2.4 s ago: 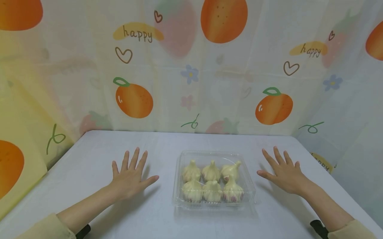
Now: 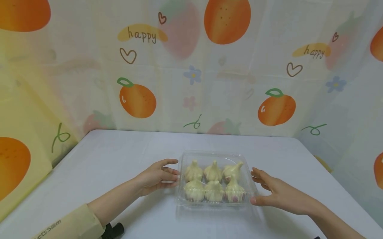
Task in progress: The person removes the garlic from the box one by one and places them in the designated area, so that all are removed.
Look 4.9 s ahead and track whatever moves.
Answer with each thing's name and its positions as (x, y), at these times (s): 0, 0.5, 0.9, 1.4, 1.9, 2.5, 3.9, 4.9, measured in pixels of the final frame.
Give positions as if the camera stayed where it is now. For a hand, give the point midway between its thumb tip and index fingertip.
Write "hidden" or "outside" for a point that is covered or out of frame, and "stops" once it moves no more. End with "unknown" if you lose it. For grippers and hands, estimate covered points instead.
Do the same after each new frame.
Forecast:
right hand: (247, 181) (246, 189) (245, 188) (244, 188) (243, 186) stops

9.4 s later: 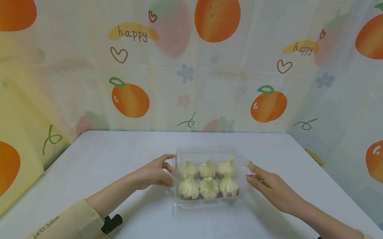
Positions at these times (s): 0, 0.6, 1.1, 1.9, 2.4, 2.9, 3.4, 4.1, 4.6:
clear plastic box lid: (211, 160) (208, 141) (207, 131) (205, 133) (205, 142) stops
left hand: (172, 167) (171, 168) (171, 167) (172, 167) (172, 167) (172, 167) (172, 167) (175, 159) (178, 162)
right hand: (243, 168) (239, 147) (232, 137) (227, 140) (226, 144) (226, 144) (232, 136) (233, 137) (226, 154)

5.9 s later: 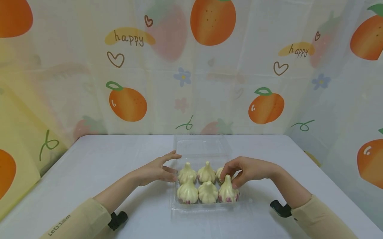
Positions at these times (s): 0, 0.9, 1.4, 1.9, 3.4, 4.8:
white garlic bulb with purple streaks: (229, 192) (228, 191) (230, 185) (230, 178) (251, 148) (253, 157)
right hand: (223, 183) (223, 183) (225, 176) (227, 170) (251, 141) (251, 150)

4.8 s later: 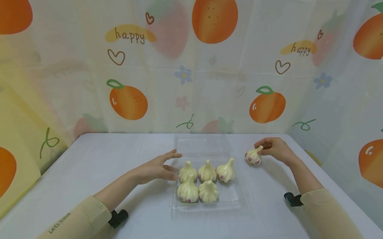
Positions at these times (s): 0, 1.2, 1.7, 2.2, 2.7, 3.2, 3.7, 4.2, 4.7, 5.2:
right hand: (251, 149) (254, 145) (257, 142) (254, 133) (236, 137) (225, 147) (214, 162) (208, 174) (204, 182) (203, 184)

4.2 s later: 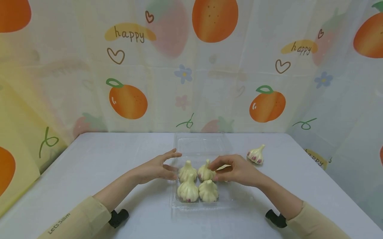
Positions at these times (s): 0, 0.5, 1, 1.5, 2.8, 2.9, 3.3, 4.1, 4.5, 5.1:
white garlic bulb: (208, 191) (208, 191) (208, 191) (208, 191) (212, 180) (212, 177) (218, 164) (241, 139) (255, 132) (267, 132)
right hand: (208, 173) (204, 181) (203, 184) (202, 185) (209, 172) (210, 169) (218, 156) (241, 133) (258, 127) (270, 126)

